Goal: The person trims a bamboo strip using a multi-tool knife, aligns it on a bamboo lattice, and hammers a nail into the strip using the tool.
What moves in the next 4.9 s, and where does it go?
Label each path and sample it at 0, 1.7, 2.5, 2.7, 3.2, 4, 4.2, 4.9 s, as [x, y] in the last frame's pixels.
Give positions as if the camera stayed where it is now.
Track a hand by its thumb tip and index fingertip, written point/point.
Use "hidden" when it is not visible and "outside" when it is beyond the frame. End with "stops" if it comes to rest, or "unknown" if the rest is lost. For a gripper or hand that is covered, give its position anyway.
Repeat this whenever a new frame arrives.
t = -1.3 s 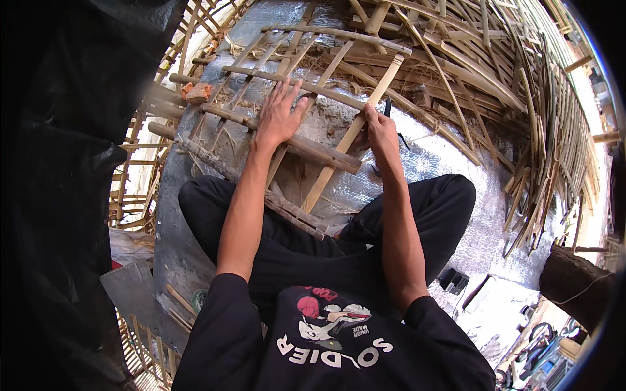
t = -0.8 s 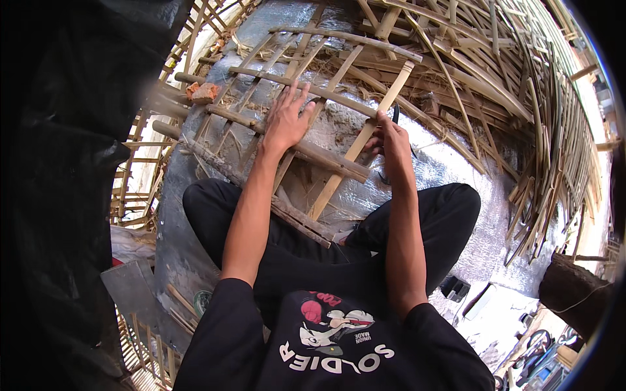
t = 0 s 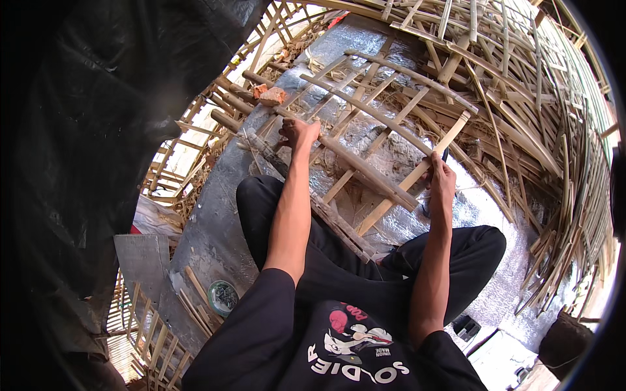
thin bamboo strip: [372, 111] [343, 108] [346, 110] [350, 111] [352, 114] [351, 113] [344, 112] [347, 116]
bamboo lattice panel: [350, 147] [338, 144] [329, 138] [332, 140] [336, 145] [334, 143] [328, 143] [331, 147]
left hand: [318, 125]/[283, 124] [383, 141]/[383, 125] [304, 117]/[274, 120] [304, 118]/[272, 122] [316, 116]/[282, 109] [326, 124]/[310, 123] [323, 126]/[308, 125] [322, 130]/[311, 133]
right hand: [437, 153]/[425, 162] [414, 155]/[420, 160] [416, 152]/[421, 158] [417, 152]/[422, 157] [419, 155]/[422, 160] [417, 152]/[420, 157] stops

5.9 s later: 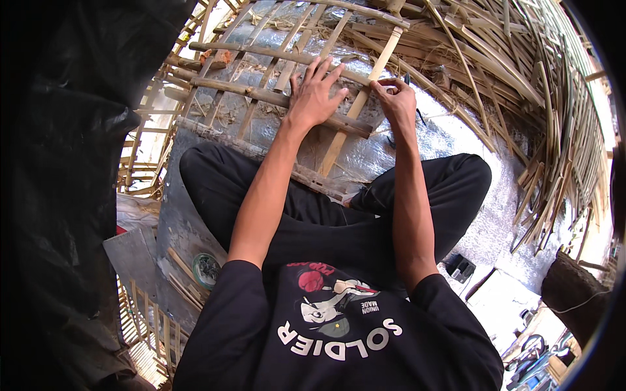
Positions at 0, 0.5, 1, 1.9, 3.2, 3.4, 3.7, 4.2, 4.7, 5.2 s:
left hand: [345, 90]/[342, 64] [347, 89]/[341, 63] [345, 89]/[340, 63] [525, 272]/[523, 247] [527, 329]/[521, 317] [528, 332]/[522, 320] [532, 330]/[523, 321] [530, 330]/[520, 326] [511, 313]/[479, 306] [445, 163]/[454, 310]

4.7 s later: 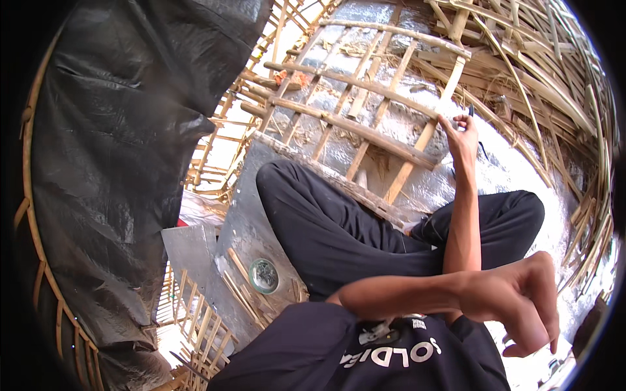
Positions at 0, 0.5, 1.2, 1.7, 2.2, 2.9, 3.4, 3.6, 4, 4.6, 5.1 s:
left hand: [520, 343]/[498, 334] [479, 202]/[473, 331] [379, 165]/[373, 158] [265, 279]/[263, 284] [275, 275]/[272, 279] [270, 271]/[270, 276] [265, 278]/[264, 281] [265, 282]/[261, 280] [254, 268]/[251, 265] [436, 110]/[436, 103] [431, 113]/[433, 108]

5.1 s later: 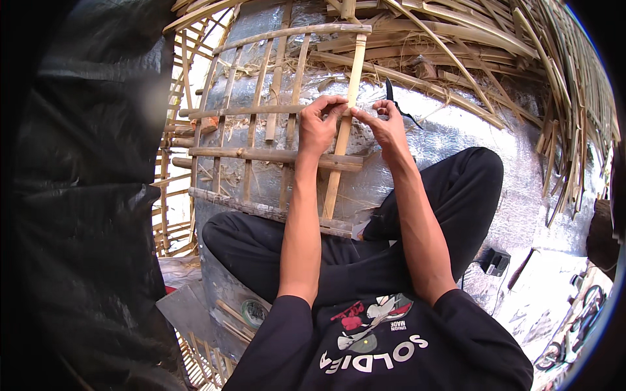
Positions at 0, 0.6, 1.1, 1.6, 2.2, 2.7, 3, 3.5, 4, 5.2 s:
thin bamboo strip: [266, 109] [252, 110] [250, 110] [261, 106] stops
right hand: [354, 111]/[375, 108] [360, 107]/[377, 104] [358, 108]/[362, 106] stops

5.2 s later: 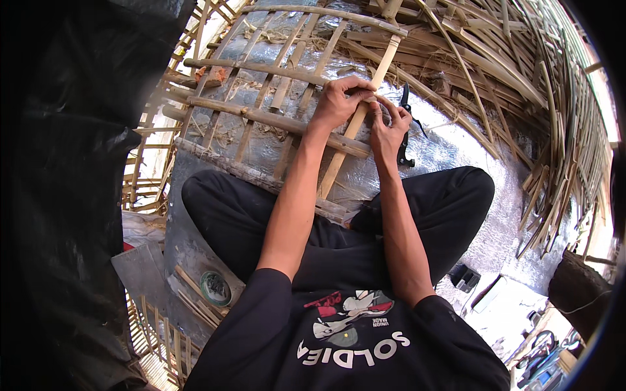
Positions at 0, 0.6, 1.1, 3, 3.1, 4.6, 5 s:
black multi-tool knife: [405, 125] [405, 125] [405, 125] [406, 122] [407, 122] [450, 134] [452, 125]
right hand: [372, 105]/[378, 98] [371, 105]/[377, 100] [371, 106]/[377, 100] [399, 139]/[417, 133] [402, 140]/[417, 134] [453, 105]/[462, 115] [459, 93]/[461, 96]

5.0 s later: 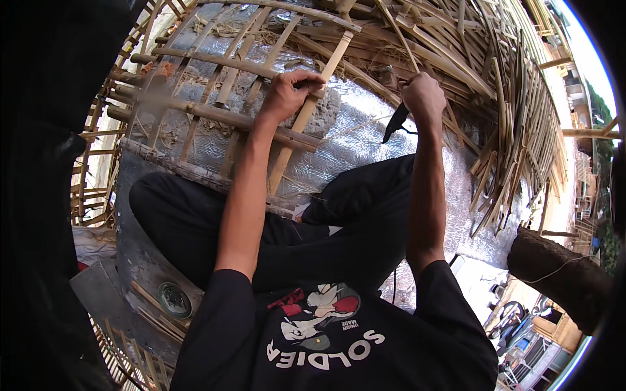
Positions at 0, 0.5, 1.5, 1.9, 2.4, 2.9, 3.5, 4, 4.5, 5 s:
black multi-tool knife: [400, 115] [405, 119] [385, 123] [382, 124] [384, 123] [398, 120] [405, 118] [397, 117] stops
right hand: [408, 85]/[410, 88] [423, 94]/[425, 102] [389, 122]/[391, 129] [378, 130]/[386, 133] [375, 125]/[379, 132] [401, 101]/[393, 110] [404, 106]/[399, 108] [392, 111]/[384, 118] [391, 115]/[389, 121] [387, 120]/[398, 112]

